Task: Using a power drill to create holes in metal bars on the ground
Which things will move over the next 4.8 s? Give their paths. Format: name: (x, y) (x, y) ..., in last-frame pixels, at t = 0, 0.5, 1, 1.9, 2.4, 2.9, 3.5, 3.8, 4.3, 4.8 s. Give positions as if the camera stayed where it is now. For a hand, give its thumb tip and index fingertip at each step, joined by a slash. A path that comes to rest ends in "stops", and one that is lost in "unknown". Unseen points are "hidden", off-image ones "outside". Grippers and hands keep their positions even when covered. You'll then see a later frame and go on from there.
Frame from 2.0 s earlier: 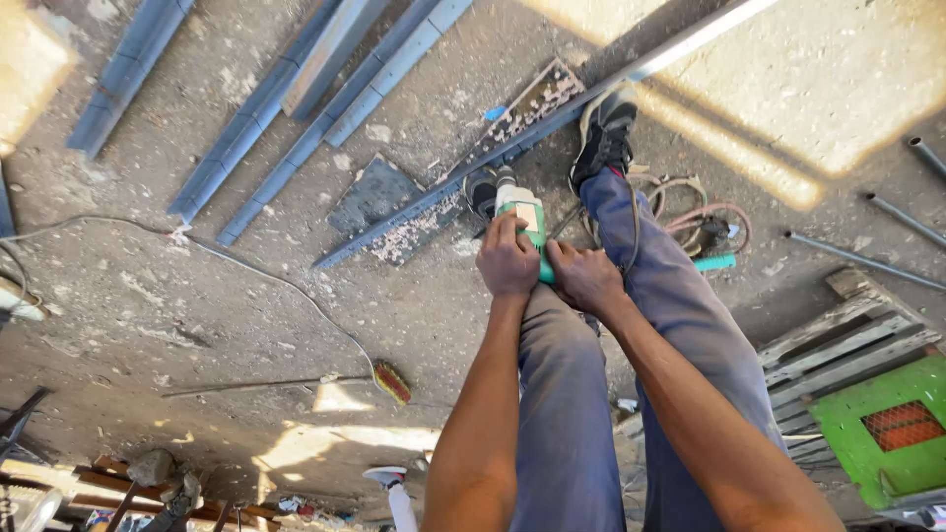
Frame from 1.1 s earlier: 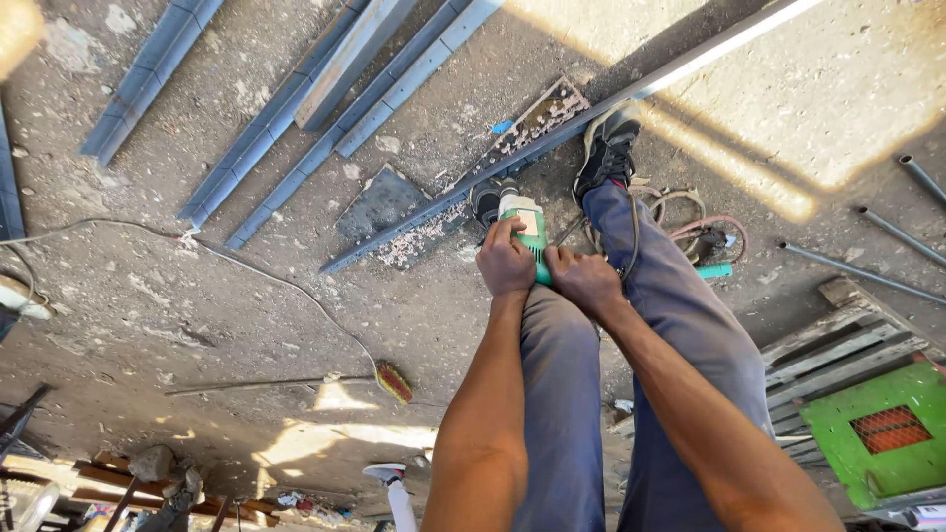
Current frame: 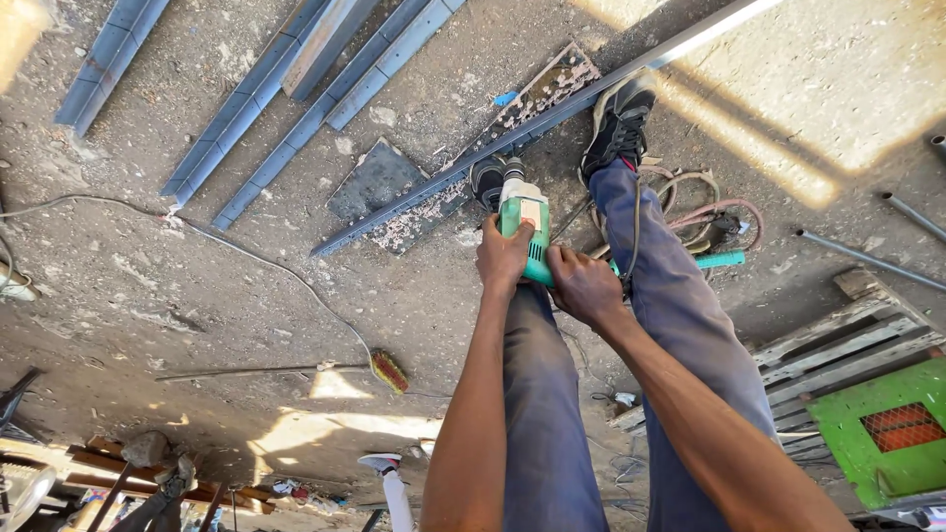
green and white power drill: (526, 225) (528, 225) (530, 229) (530, 227) (530, 226) (531, 226) (531, 214) (535, 207) (527, 205) (524, 205)
left hand: (531, 220)/(500, 216) (532, 222)/(500, 216) (534, 228)/(503, 219) (532, 227)/(503, 218) (533, 226)/(503, 217) (533, 223)/(503, 216) (531, 223)/(527, 210) (542, 225)/(547, 215) (528, 222)/(538, 214) (521, 218)/(531, 211)
right hand: (555, 285)/(556, 255) (556, 283)/(560, 265) (560, 285)/(562, 266) (559, 288)/(562, 265) (558, 290)/(562, 265) (564, 285)/(566, 261) (568, 272)/(564, 256) (575, 266)/(573, 250) (567, 257)/(565, 246) (562, 252)/(558, 242)

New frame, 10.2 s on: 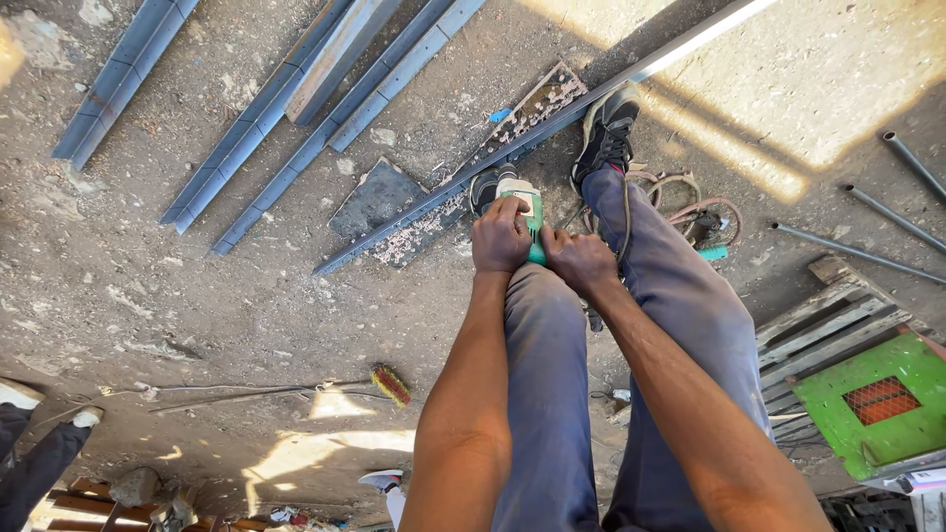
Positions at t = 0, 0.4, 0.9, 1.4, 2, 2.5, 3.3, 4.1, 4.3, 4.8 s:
green and white power drill: (525, 210) (525, 210) (524, 209) (526, 210) (530, 218) (535, 232) (577, 209) (577, 206) (575, 208) (565, 214)
left hand: (516, 214)/(525, 213) (515, 214)/(525, 215) (513, 212)/(523, 213) (514, 212)/(522, 210) (510, 218)/(518, 216) (516, 222)/(511, 215) (601, 197)/(545, 189) (599, 194)/(548, 187) (594, 193)/(548, 188) (565, 208)/(544, 196)
right hand: (559, 250)/(554, 243) (558, 249)/(554, 241) (559, 247)/(555, 240) (561, 237)/(559, 235) (568, 240)/(561, 241) (563, 283)/(561, 251) (589, 264)/(604, 244) (588, 262)/(604, 242) (586, 261)/(602, 243) (592, 260)/(592, 253)

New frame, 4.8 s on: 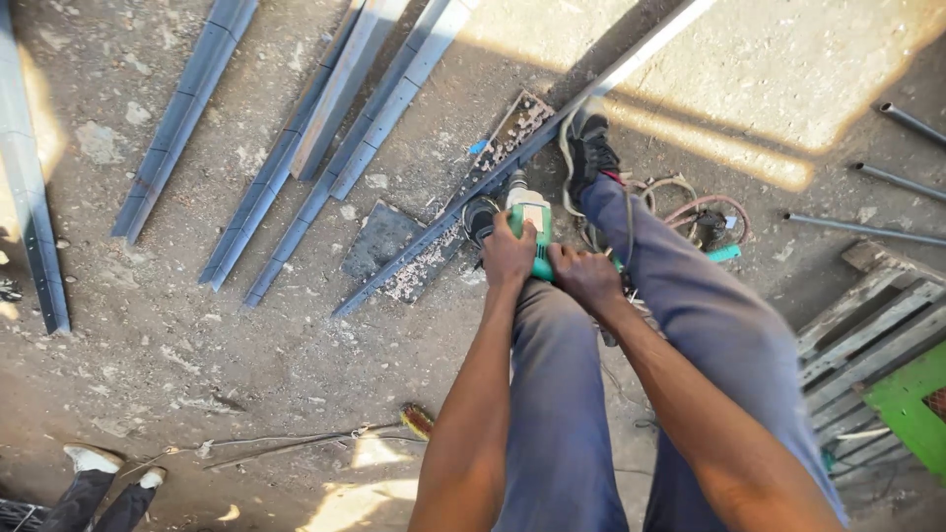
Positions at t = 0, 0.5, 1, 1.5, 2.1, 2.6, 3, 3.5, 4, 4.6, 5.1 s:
green and white power drill: (532, 226) (543, 218) (544, 210) (544, 209) (541, 210) (542, 211) (541, 209) stops
left hand: (530, 220)/(513, 213) (532, 218)/(529, 208) (520, 219)/(529, 207) (523, 219)/(532, 206) (520, 218)/(532, 202) stops
right hand: (566, 267)/(563, 260) (577, 251)/(576, 245) (582, 236)/(579, 238) (578, 235)/(580, 239) (576, 251)/(574, 243) (579, 248)/(575, 242) (577, 244)/(573, 238) (578, 241)/(574, 236) (581, 240)/(577, 237) (581, 234)/(579, 233) (583, 231)/(579, 230)

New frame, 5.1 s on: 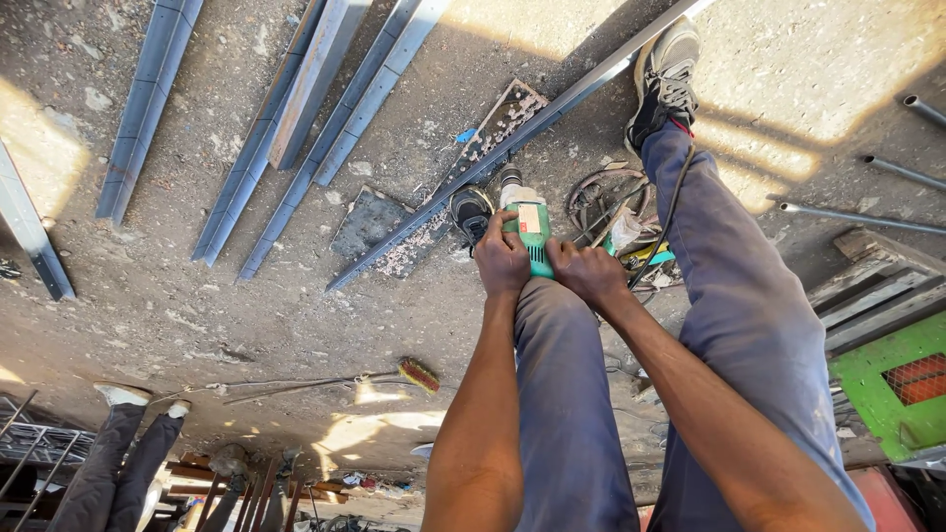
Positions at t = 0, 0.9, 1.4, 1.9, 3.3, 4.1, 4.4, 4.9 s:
green and white power drill: (528, 226) (529, 223) (529, 224) (528, 223) (543, 243) (581, 213) stops
left hand: (505, 234)/(515, 216) (506, 227)/(516, 210) (505, 228)/(515, 210) (506, 229)/(515, 212) (522, 238)/(514, 229) (621, 210)/(580, 203) (616, 208)/(578, 203) (610, 205)/(577, 201)
right hand: (566, 258)/(562, 259) (566, 253)/(563, 253) (566, 256)/(562, 254) (569, 255)/(563, 251) (574, 292)/(570, 266) (604, 268)/(610, 244) stops

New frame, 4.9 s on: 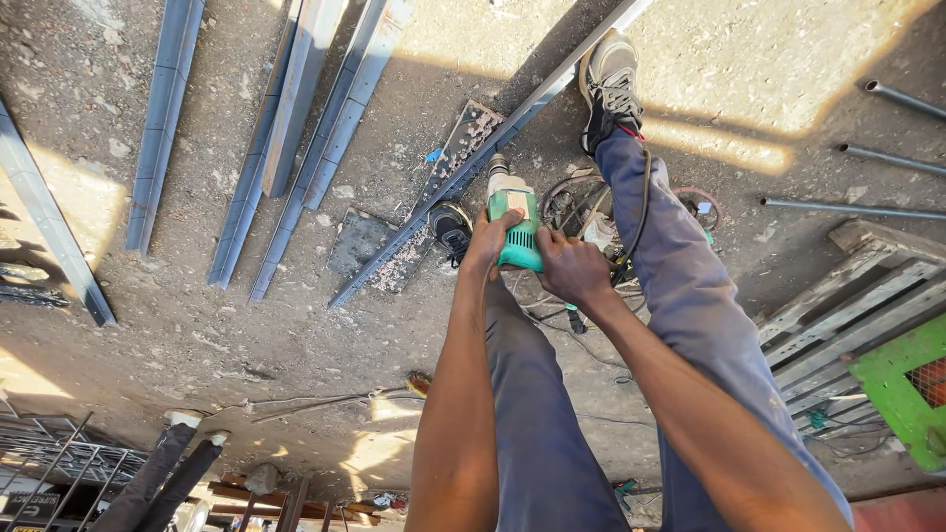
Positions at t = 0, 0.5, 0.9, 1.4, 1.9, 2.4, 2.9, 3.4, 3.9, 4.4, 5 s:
left hand: (535, 210)/(515, 208) (541, 211)/(520, 208) (543, 215)/(520, 211) (542, 219)/(522, 216) (539, 220)/(516, 209) (537, 218)/(510, 207) (539, 212)/(506, 203) (546, 212)/(504, 204) (519, 222)/(498, 206) (524, 211)/(528, 204) (508, 218)/(518, 212)
right hand: (545, 266)/(547, 246) (547, 267)/(547, 245) (542, 272)/(546, 251) (541, 270)/(545, 254) (544, 271)/(547, 257) (544, 273)/(546, 255) (544, 270)/(545, 251) (542, 274)/(544, 252) (550, 261)/(549, 250) (557, 246)/(556, 237) (544, 252)/(542, 246)

